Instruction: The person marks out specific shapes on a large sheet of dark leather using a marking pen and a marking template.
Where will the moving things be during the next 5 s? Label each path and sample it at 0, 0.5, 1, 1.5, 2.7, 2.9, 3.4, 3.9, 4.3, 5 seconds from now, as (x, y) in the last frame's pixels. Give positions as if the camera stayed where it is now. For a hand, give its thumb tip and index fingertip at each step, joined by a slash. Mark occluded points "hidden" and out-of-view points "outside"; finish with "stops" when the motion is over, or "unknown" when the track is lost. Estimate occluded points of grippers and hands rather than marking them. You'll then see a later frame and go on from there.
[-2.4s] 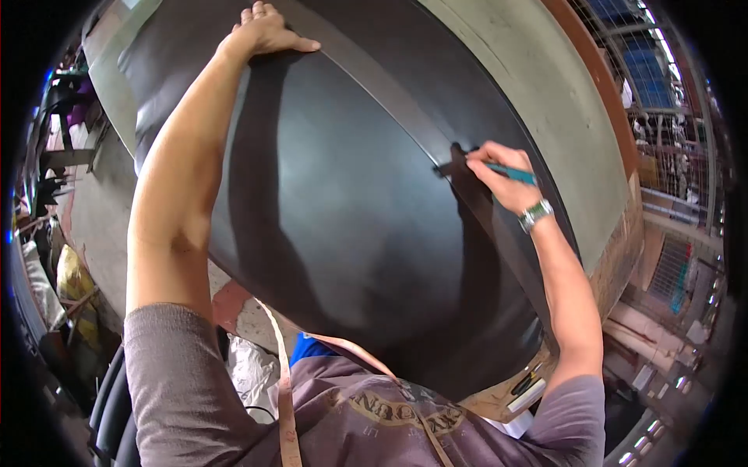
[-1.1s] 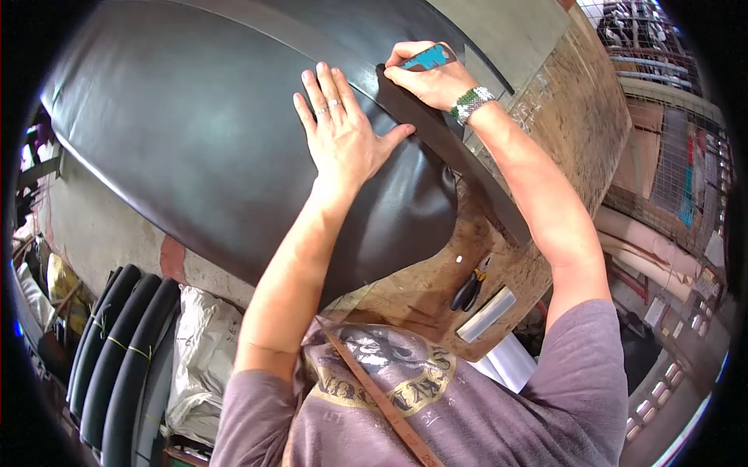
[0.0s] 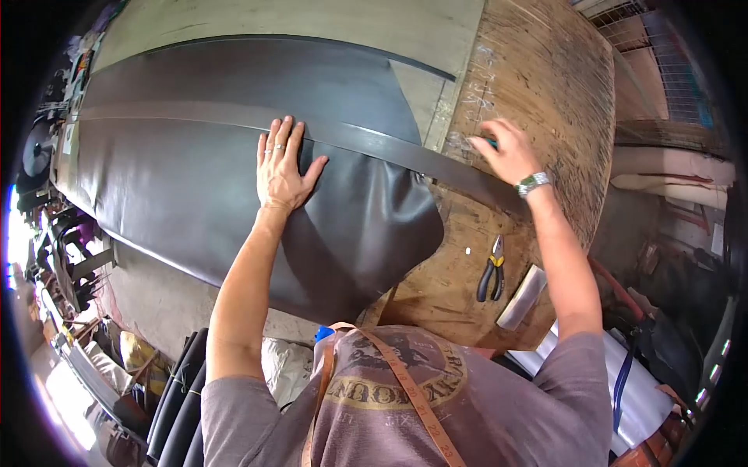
large dark leather sheet: (228, 198) (228, 198) (228, 198) (228, 198) (228, 198) (228, 198) (228, 198) (228, 198) (228, 198) (154, 185)
wide dark leather strip: (257, 72) (236, 72) (142, 81) (135, 79) (186, 4) outside outside outside stops
left hand: (323, 155)/(300, 121) (324, 158)/(297, 123) (319, 162)/(291, 126) (250, 123)/(286, 114) unknown
right hand: (478, 141)/(488, 127) (384, 101)/(401, 98) outside unknown

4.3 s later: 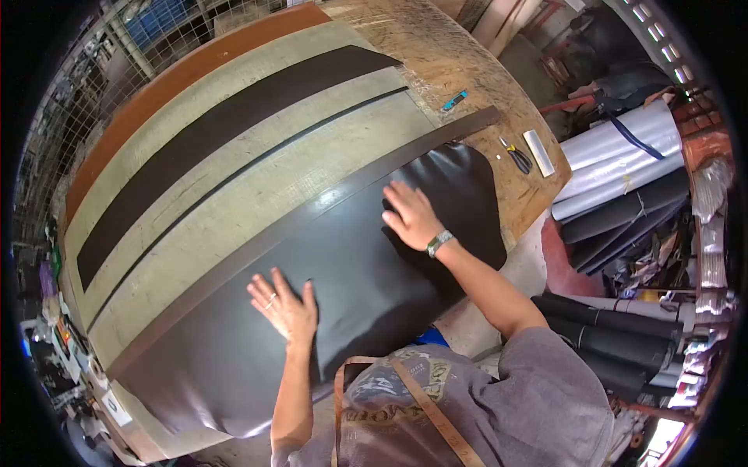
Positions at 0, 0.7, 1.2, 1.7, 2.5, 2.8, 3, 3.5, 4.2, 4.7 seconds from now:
teal utility knife: (455, 100) (455, 100) (455, 100) (455, 100) (455, 100) (455, 100) (455, 100) (455, 100) (448, 81) (410, 144)
large dark leather sheet: (339, 286) (282, 322) (344, 279) (332, 291) (314, 308) (351, 279) (345, 274) (272, 313) stops
left hand: (305, 287)/(271, 270) (356, 272)/(316, 262) (254, 405)/(255, 427) (253, 418)/(253, 412) (274, 436)/(276, 428) (281, 433)/(282, 420) (292, 426)/(292, 421) (416, 424)/(414, 425) (423, 437)/(424, 436) unknown
right hand: (388, 216)/(389, 190) (468, 152)/(472, 144) (487, 191)/(488, 190) (488, 203)/(492, 209) (496, 209)/(497, 216) (506, 215)/(508, 224) (524, 175)/(525, 176) (459, 107)/(450, 95) (450, 85)/(456, 80) (394, 122)/(389, 126)

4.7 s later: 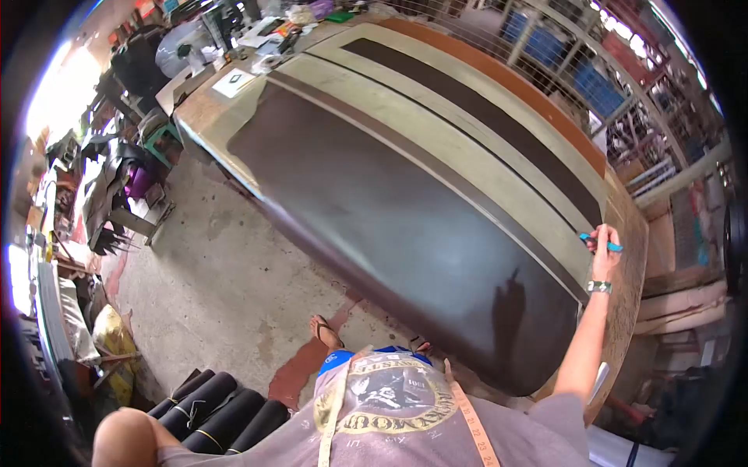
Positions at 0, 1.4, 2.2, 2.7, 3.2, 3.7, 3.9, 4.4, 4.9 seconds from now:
teal utility knife: (601, 243) hidden (221, 112) (264, 88) (263, 87) (232, 107) (211, 120) (199, 181) (222, 289)
small dark leather scrap: hidden hidden hidden hidden (266, 85) (247, 106) (239, 117) (214, 152) (206, 263)
right hand: (606, 228)/(599, 230) (226, 108)/(229, 114) (225, 101)/(225, 113) (265, 77)/(268, 85) (266, 78)/(269, 82) (236, 100)/(238, 101) (217, 114)/(224, 105) (196, 181)/(211, 174) (215, 293)/(223, 294)

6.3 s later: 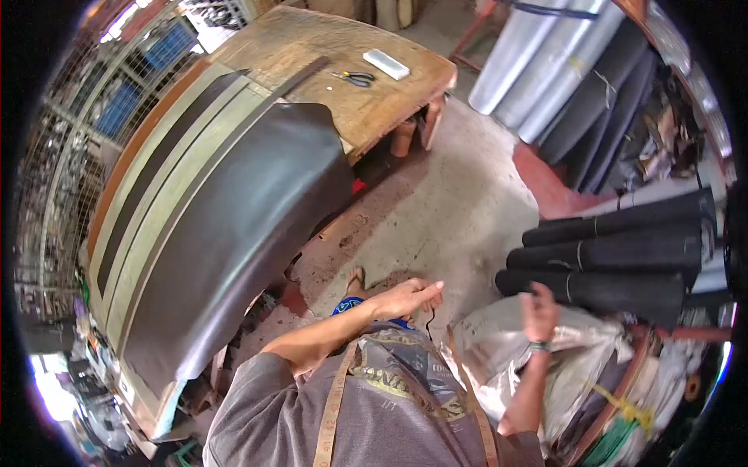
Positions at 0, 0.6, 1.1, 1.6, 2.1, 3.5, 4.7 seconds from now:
teal utility knife: hidden (381, 109) (351, 99) (344, 99) stops
large dark leather sheet: (240, 228) (240, 228) (240, 228) (240, 228) (240, 228) (254, 255) (220, 276)
long metal straightedge: (193, 187) (193, 187) (193, 187) (182, 204) (166, 218) (122, 162) (179, 207)
left hand: (440, 284)/(437, 304) (363, 122)/(371, 134) (260, 173)/(241, 180) (261, 176)/(240, 187) (249, 198)/(228, 204) (133, 244)/(129, 251) (219, 168)/(208, 173)
right hand: (524, 297)/(534, 286) (377, 117)/(381, 119) (347, 108)/(357, 103) (300, 84)/(278, 81) (284, 70)/(270, 68) unknown

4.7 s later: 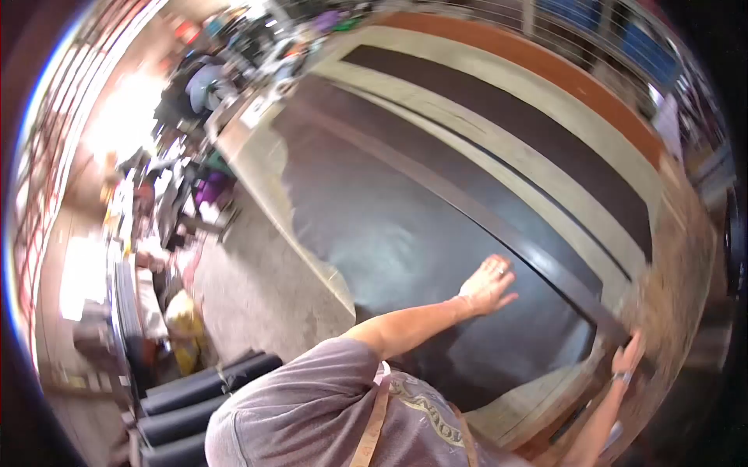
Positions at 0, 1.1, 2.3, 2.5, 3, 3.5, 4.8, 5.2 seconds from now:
large dark leather sheet: (415, 239) (415, 239) (415, 239) (415, 239) (415, 239) (448, 258) (467, 273) (461, 265)
long metal straightedge: (467, 207) (477, 229) stops
left hand: (514, 296)/(509, 276) (313, 155)/(298, 146) (280, 118)/(279, 113) (283, 111)/(274, 109) (357, 188)/(353, 164) (443, 160)/(440, 138) (487, 199)/(490, 171) (484, 246)/(485, 209)
right hand: (623, 347)/(634, 329) (486, 332)/(510, 324) (417, 239)/(441, 251) (426, 253)/(457, 275) (484, 290)/(514, 298) (588, 282)/(603, 291) (608, 262)/(610, 272) (608, 261)/(609, 270)

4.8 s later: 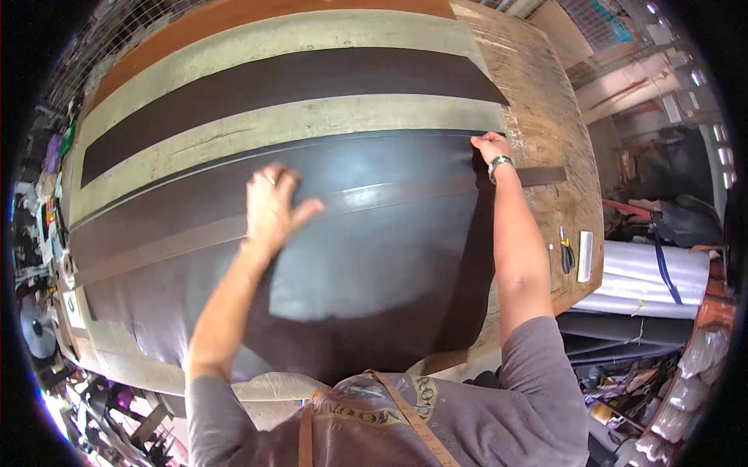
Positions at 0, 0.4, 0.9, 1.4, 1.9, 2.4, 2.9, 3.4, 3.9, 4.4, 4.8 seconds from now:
large dark leather sheet: (345, 245) (335, 243) (331, 229) (259, 207) (259, 207) (259, 207) (196, 248) (195, 252) (216, 266) (234, 255) (234, 255)
left hand: (314, 205)/(292, 174) (353, 247)/(320, 214) (357, 245)/(326, 220) (354, 249)/(317, 222) (206, 324)/(175, 300) (102, 303)/(89, 297) (70, 238)/(68, 242) (68, 234)/(68, 237) (70, 229)/(66, 231) (128, 217)/(108, 197) (136, 225)/(116, 201)
right hand: (470, 138)/(479, 146) (468, 136)/(475, 143) (447, 172)/(471, 149) (446, 159)/(467, 138) (417, 186)/(448, 171) (178, 307)/(173, 281) (137, 326)/(133, 302) (138, 324)/(135, 301) (131, 310)/(125, 287) (156, 299)/(160, 272) (200, 300)/(213, 274)

